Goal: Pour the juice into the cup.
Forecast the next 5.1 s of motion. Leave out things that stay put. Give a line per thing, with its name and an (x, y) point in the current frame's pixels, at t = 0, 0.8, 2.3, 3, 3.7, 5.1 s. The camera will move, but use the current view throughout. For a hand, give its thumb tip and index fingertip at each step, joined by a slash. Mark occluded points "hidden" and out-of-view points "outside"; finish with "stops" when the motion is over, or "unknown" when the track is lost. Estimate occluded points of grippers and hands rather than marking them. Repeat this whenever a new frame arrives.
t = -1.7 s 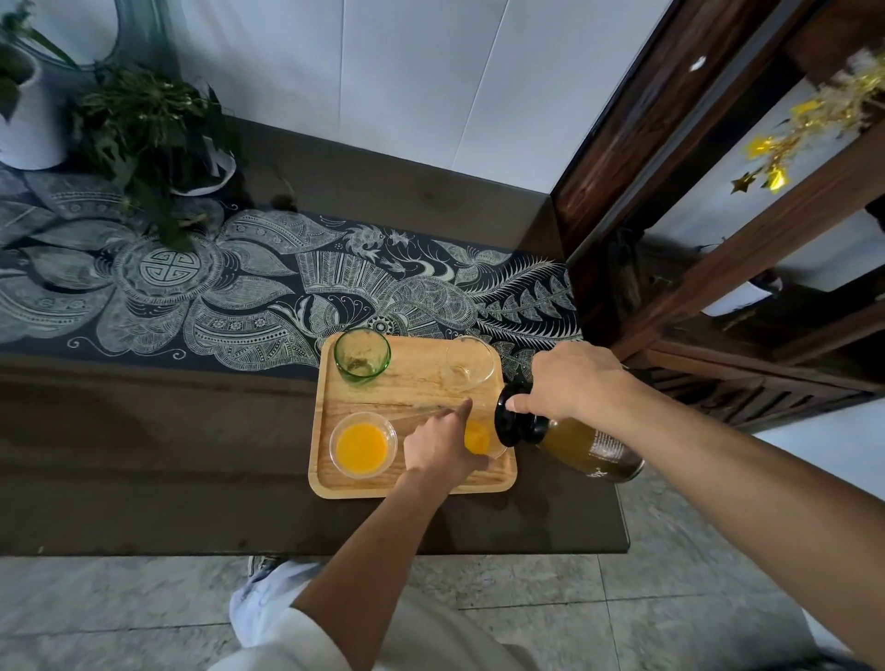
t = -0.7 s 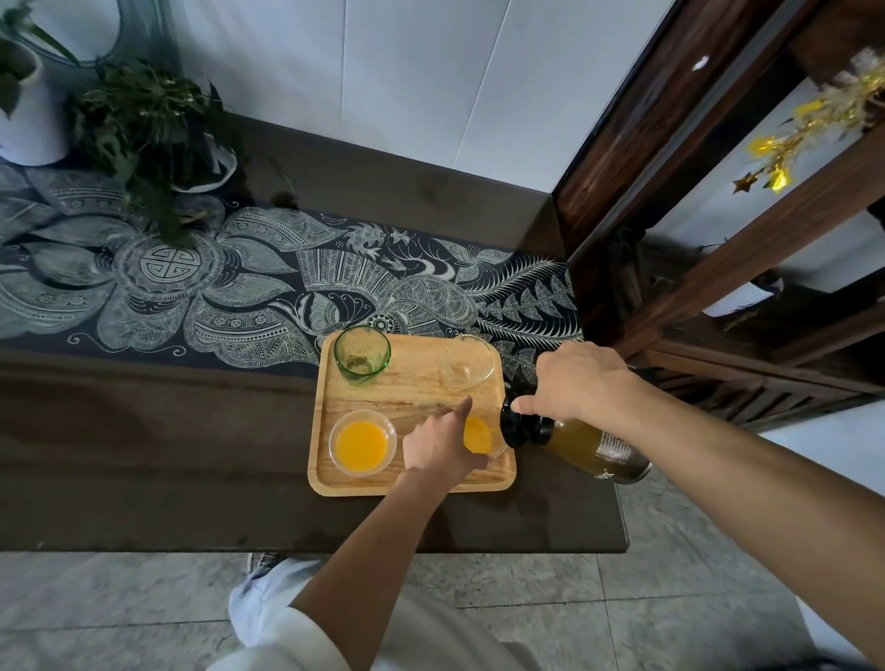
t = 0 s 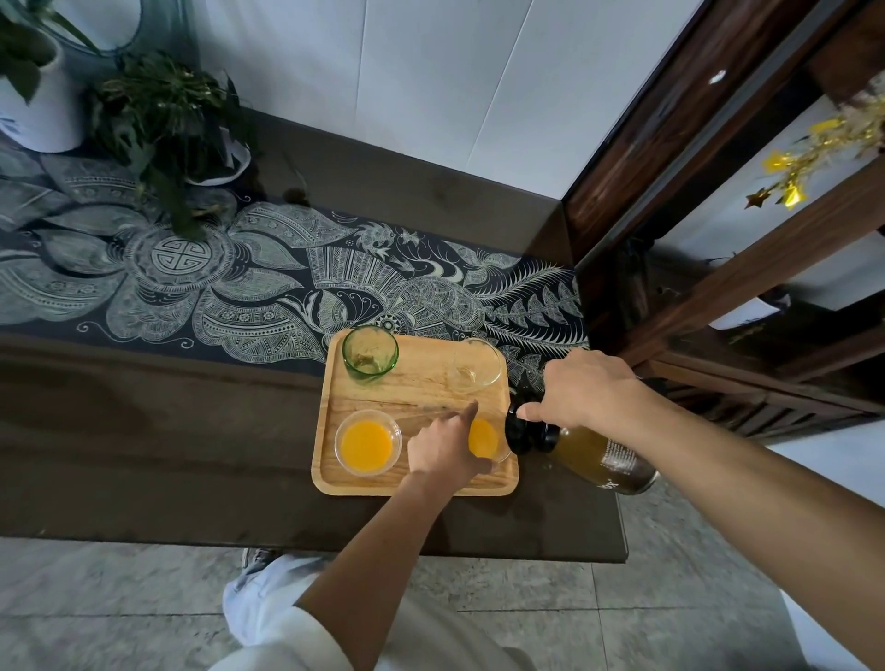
steel juice pitcher with black lid and handle: (586, 448) (581, 447) (564, 456) (595, 383) (566, 362) (551, 353)
left hand: (492, 464)/(472, 398) (492, 464)/(473, 395) (497, 461)/(476, 391) (484, 387)/(457, 332) (488, 383)/(458, 335) (483, 382)/(459, 342)
right hand: (514, 403)/(555, 384) (511, 404)/(555, 387) (520, 413)/(577, 432) (565, 363)/(624, 373) (519, 343)/(567, 339) (495, 335)/(521, 318)

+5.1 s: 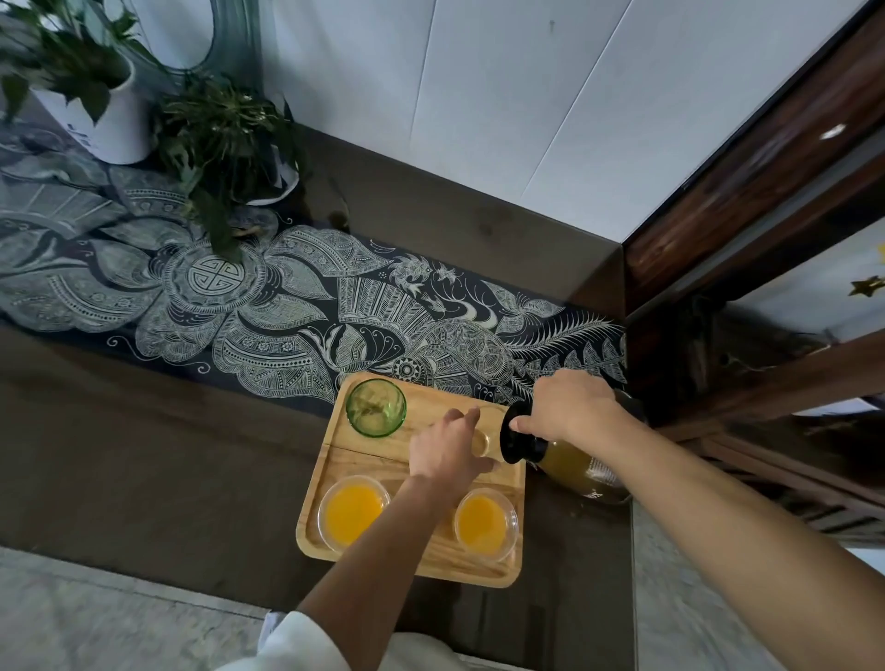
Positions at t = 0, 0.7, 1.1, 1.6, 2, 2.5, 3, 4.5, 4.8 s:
steel juice pitcher with black lid and handle: (573, 450) (562, 446) (562, 444) (565, 441) (566, 441) (571, 442) (567, 442) (581, 432) (581, 432)
right hand: (510, 417)/(545, 399) (497, 413)/(533, 393) (498, 411)/(533, 389) (501, 412)/(538, 389) (502, 410)/(539, 386) (504, 411)/(541, 385) (499, 413)/(536, 387) (509, 406)/(550, 383) (506, 407)/(548, 380)

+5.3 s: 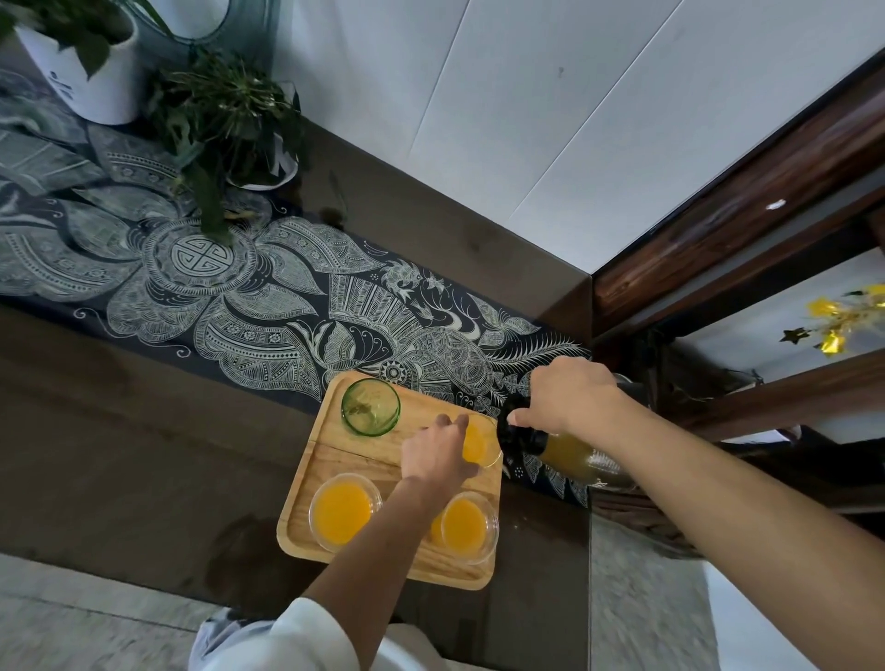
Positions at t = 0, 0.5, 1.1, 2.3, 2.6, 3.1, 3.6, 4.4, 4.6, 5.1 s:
steel juice pitcher with black lid and handle: (571, 440) (570, 440) (569, 439) (546, 374) (462, 362) (432, 367) (430, 366) (421, 375) stops
left hand: (476, 465)/(460, 417) (477, 465)/(459, 416) (476, 465)/(459, 416) (384, 436)/(339, 362) (393, 438)/(360, 367) (387, 435)/(360, 369) stops
right hand: (507, 411)/(544, 393) (507, 412)/(544, 393) (505, 410)/(541, 392) (511, 363)/(566, 367) (423, 364)/(474, 347) (386, 371)/(417, 341) (375, 376)/(404, 351) (359, 377)/(386, 355) stops

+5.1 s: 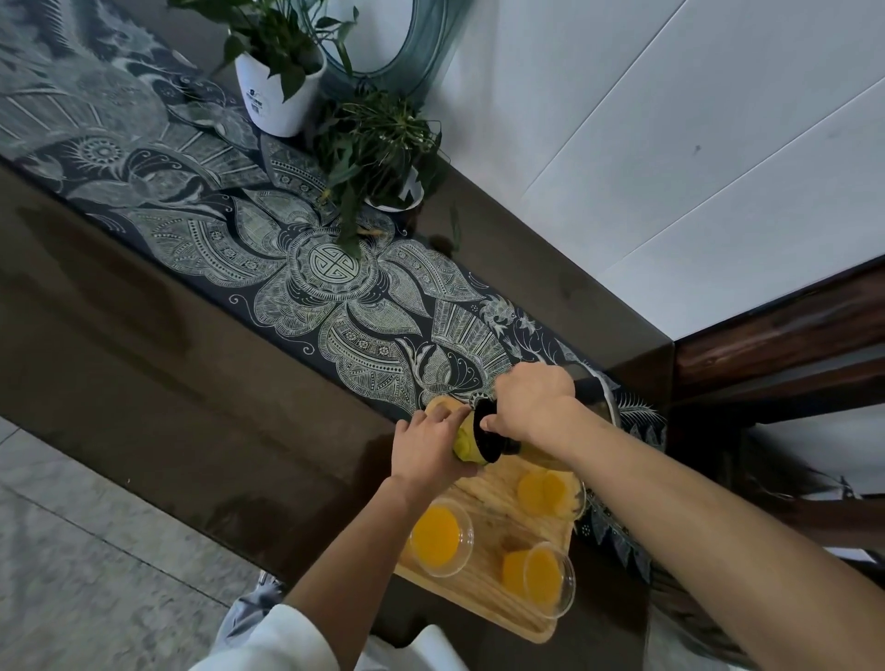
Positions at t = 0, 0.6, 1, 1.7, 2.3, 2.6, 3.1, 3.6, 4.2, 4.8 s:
steel juice pitcher with black lid and handle: (542, 426) (547, 428) (547, 430) (538, 437) (539, 439) (537, 436) (544, 438) (587, 454) (553, 401) (339, 384)
left hand: (482, 468)/(470, 401) (482, 468)/(468, 401) (482, 469)/(468, 401) (480, 467)/(465, 398) (479, 467)/(464, 399) (478, 467)/(463, 399) (480, 469)/(467, 401) (480, 420)/(446, 372) (452, 391)/(452, 367) (309, 354)/(316, 360)
right hand: (482, 411)/(508, 392) (483, 412)/(512, 392) (485, 410)/(513, 390) (471, 414)/(501, 391) (481, 410)/(498, 390) (479, 408)/(497, 392) (486, 407)/(513, 390) (544, 413)/(607, 432) (656, 408)/(625, 471) (315, 409)/(301, 400)

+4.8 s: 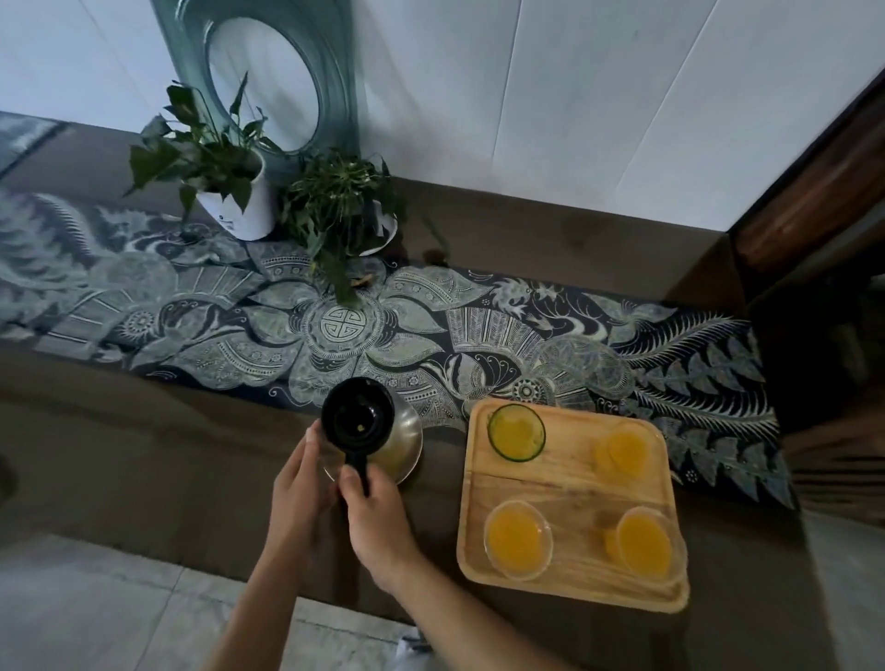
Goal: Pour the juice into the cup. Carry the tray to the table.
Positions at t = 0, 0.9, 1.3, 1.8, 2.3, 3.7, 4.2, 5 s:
wooden serving tray: (571, 504) (571, 504) (574, 501) (566, 501) (568, 502) outside hidden hidden
green glass cup: (516, 433) (516, 433) (516, 433) (509, 431) (508, 429) outside hidden hidden
clear glass cup: (625, 451) (625, 451) (625, 451) (626, 449) (633, 449) outside hidden hidden
clear plastic cup: (517, 540) (517, 540) (517, 540) (508, 539) (506, 542) outside hidden hidden
clear plastic cup: (646, 545) (646, 545) (646, 545) (638, 547) (643, 552) outside hidden hidden
left hand: (318, 426)/(336, 424) (349, 489)/(367, 474) (480, 482)/(468, 472) (475, 475)/(464, 468) (471, 472)/(464, 465) outside unknown
right hand: (345, 469)/(333, 465) (722, 462)/(687, 458) (665, 500)/(669, 501) (664, 500)/(669, 502) (669, 502)/(675, 498) outside unknown

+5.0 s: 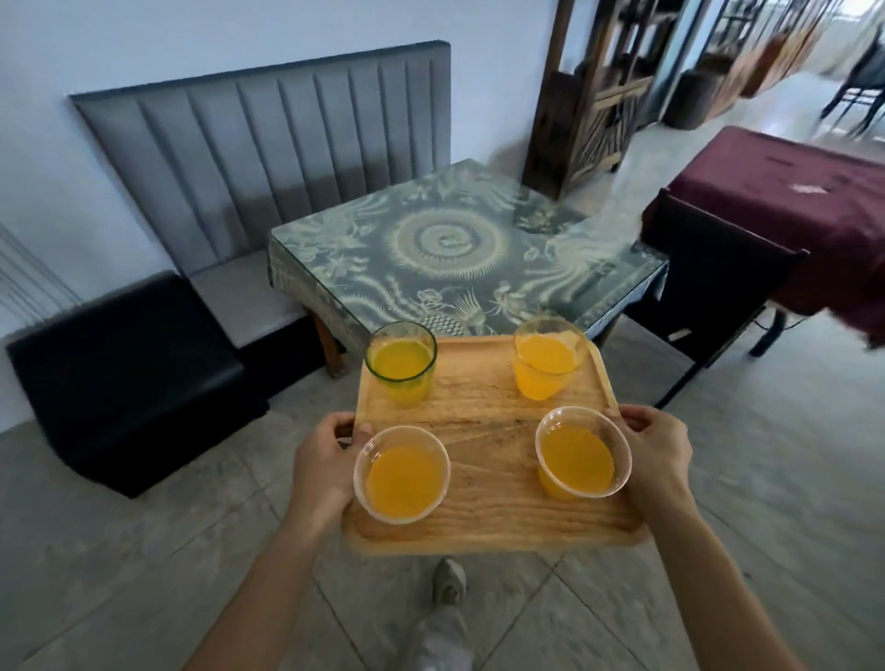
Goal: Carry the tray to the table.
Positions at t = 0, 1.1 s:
wooden serving tray: (491, 443) (539, 287)
green glass cup: (401, 361) (488, 269)
clear glass cup: (546, 358) (548, 243)
clear plastic cup: (402, 475) (528, 335)
clear plastic cup: (581, 454) (588, 288)
left hand: (365, 415)/(364, 416) (488, 303)/(482, 302)
right hand: (607, 405)/(607, 408) (579, 259)/(580, 260)

